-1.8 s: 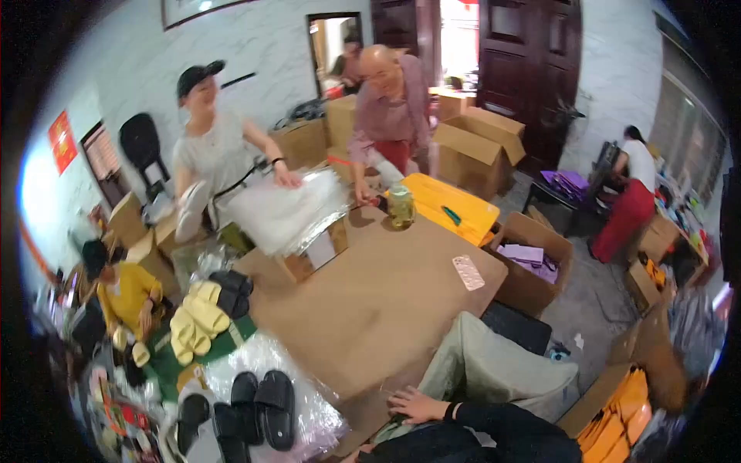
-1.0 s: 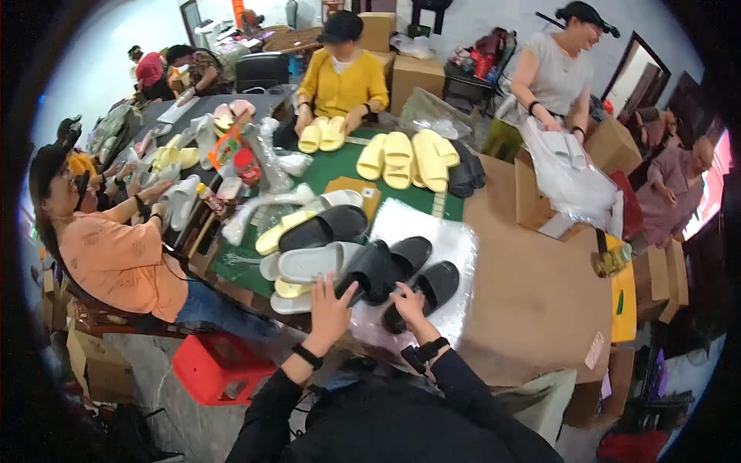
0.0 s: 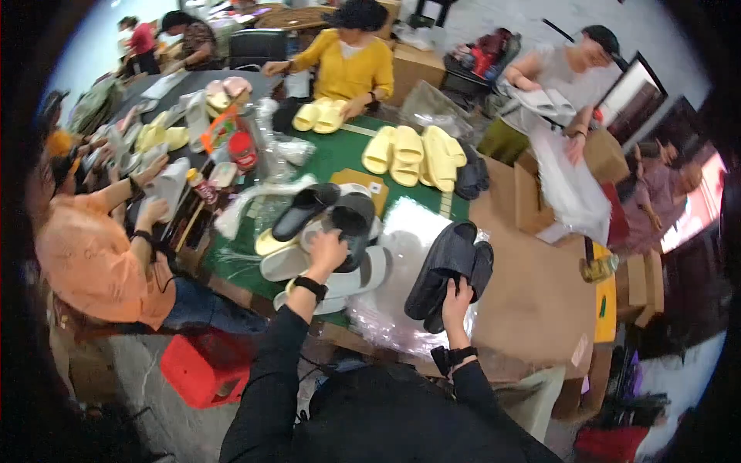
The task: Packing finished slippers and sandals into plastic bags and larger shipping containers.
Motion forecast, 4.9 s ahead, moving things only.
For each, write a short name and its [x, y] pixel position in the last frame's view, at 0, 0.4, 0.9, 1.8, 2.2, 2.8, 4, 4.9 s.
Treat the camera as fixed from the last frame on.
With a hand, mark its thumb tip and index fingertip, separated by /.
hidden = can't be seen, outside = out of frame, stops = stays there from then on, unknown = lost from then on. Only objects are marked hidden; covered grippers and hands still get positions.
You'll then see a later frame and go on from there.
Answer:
pair of black slippers: [452, 275] [497, 311] [510, 335] [508, 337] [500, 334] [514, 329] [506, 333] [497, 329]
clear plastic bag: hidden hidden hidden hidden hidden [428, 292] [450, 277] [436, 267]
left hand: [343, 239]/[341, 228] [408, 313]/[408, 298] [381, 294]/[358, 273] [374, 279]/[356, 255] [380, 297]/[377, 287] [402, 299]/[402, 292] [424, 308]/[429, 290] [416, 325]/[425, 307]
right hand: [451, 281]/[460, 276] [499, 320]/[503, 319] [502, 342]/[504, 340] [499, 341]/[504, 337] [491, 336]/[499, 333] [512, 332]/[517, 331] [499, 335]/[504, 331] [495, 341]/[495, 326]

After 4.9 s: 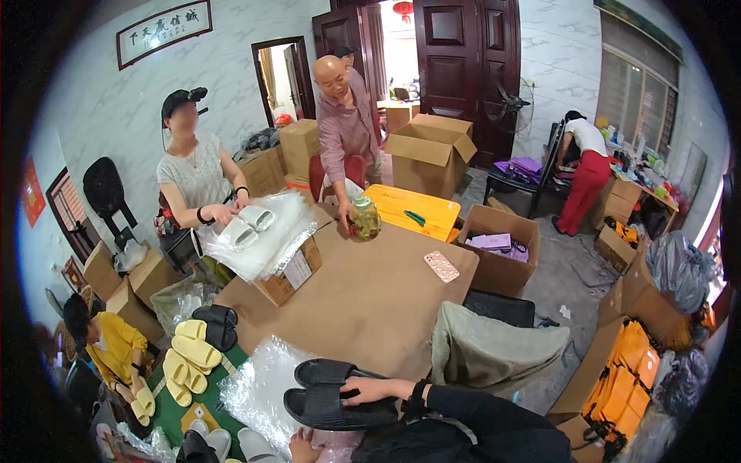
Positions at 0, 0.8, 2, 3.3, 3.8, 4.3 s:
pair of black slippers: [338, 395] [348, 432] [331, 384] [362, 337] [350, 346] [350, 346]
clear plastic bag: [284, 399] [293, 392] [318, 370] [369, 343] [361, 354] [361, 354]
left hand: [324, 443]/[311, 428] [301, 429]/[296, 422] [344, 428]/[344, 410] [379, 414]/[373, 393] [364, 441]/[352, 423] [303, 443]/[281, 434]
right hand: [345, 405]/[337, 393] [351, 429]/[355, 429] [342, 411]/[337, 398] [355, 342]/[354, 331] [405, 357]/[417, 337] [347, 430]/[330, 419]

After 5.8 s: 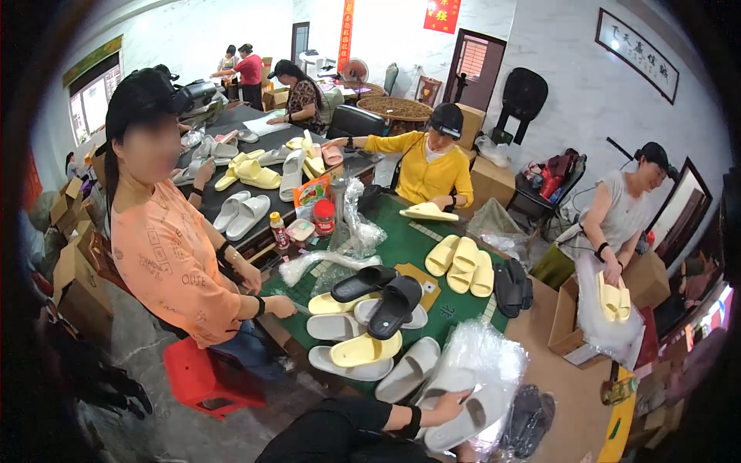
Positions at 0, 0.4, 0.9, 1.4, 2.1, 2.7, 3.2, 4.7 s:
pair of light grey slippers: [457, 407] [469, 388] [456, 398] [456, 395] [463, 394] [460, 381] [506, 427] [481, 432]
clear plastic bag: hidden hidden hidden hidden [466, 379] [466, 379] [467, 362] [469, 374]
left hand: [464, 403]/[473, 387] [471, 401]/[478, 379] [421, 431]/[427, 426] [427, 435]/[435, 429] [422, 448]/[434, 440] [443, 432]/[451, 425] [433, 420]/[441, 406] [436, 406]/[438, 398]
right hand: [443, 437]/[453, 432] [447, 444]/[453, 435] [467, 422]/[469, 416] [463, 414]/[457, 409] [464, 407]/[470, 401] [456, 381]/[460, 380] [493, 436]/[499, 433] [472, 437]/[470, 433]

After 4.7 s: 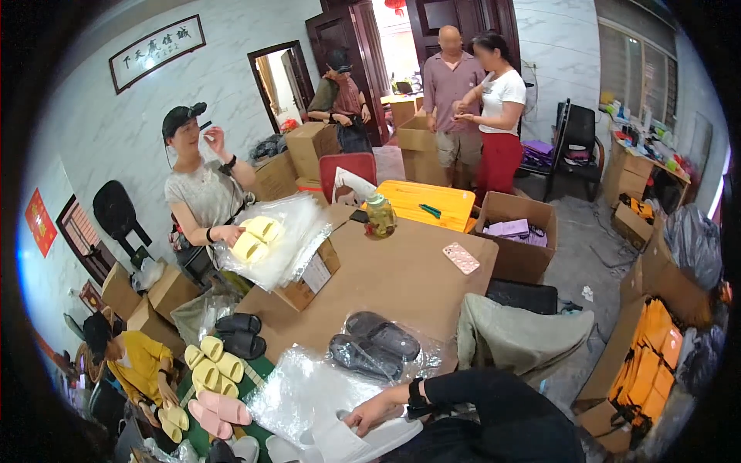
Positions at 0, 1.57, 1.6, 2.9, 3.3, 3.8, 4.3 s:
pair of light grey slippers: [357, 426] [344, 401] [345, 400] [329, 405] [330, 406] [321, 394] [318, 341]
clear plastic bag: [315, 403] [326, 396] [327, 396] [319, 401] [322, 404] [319, 399] [310, 338]
left hand: [340, 446]/[333, 441] [343, 434]/[336, 420] [345, 433]/[339, 418] [343, 443]/[353, 441] [329, 445]/[328, 432] [311, 435]/[316, 425] unknown
right hand: [362, 436]/[358, 435] [352, 425]/[349, 414] [352, 426]/[347, 414] [337, 436]/[316, 410] [365, 453]/[321, 424] [333, 405]/[318, 396] [332, 337]/[322, 328]

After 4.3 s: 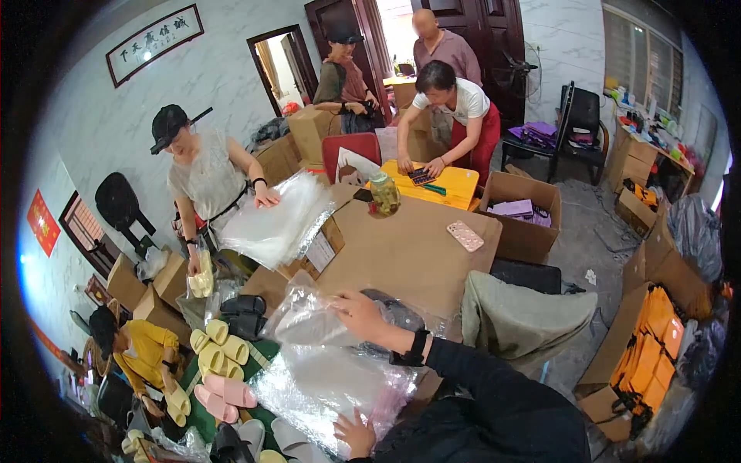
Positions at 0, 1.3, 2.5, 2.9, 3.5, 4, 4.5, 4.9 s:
pair of light grey slippers: [324, 318] [384, 302] stops
clear plastic bag: [316, 315] [383, 303] stops
right hand: [338, 313]/[328, 303] [377, 419]/[359, 410] [388, 408]/[377, 404] [391, 407]/[380, 404] [387, 407]/[379, 405] [385, 407]/[378, 405] [385, 406]/[379, 405] [384, 410]/[367, 406]

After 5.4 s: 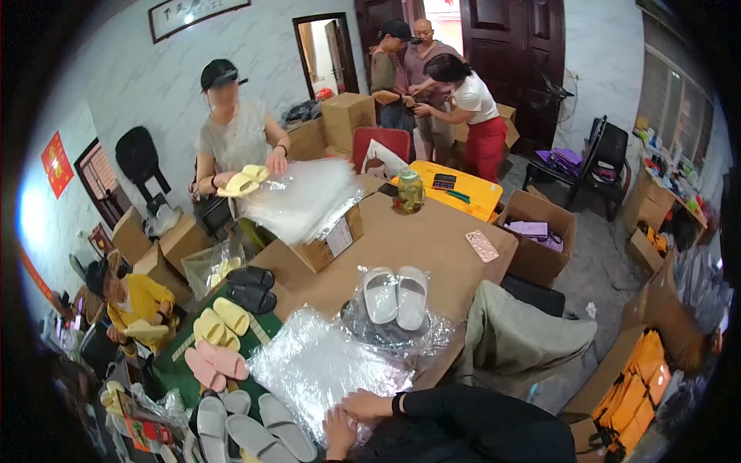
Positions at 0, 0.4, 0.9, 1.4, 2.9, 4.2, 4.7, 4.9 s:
pair of light grey slippers: [235, 435] [235, 435] [235, 435] [233, 432] [327, 375] [371, 434] [368, 407] [371, 401]
left hand: [357, 420]/[344, 407] [336, 428]/[327, 416] [275, 458]/[233, 446] [231, 434]/[223, 424] [366, 422]/[354, 410] [333, 402]/[323, 395] [322, 398]/[319, 385] [335, 400]/[330, 384]
right hand: [353, 416]/[343, 409] [348, 402]/[335, 394] [342, 414]/[333, 410] [346, 424]/[334, 418] [327, 385]/[326, 375] [396, 423]/[390, 424] [380, 403]/[383, 404] [371, 403]/[377, 399]

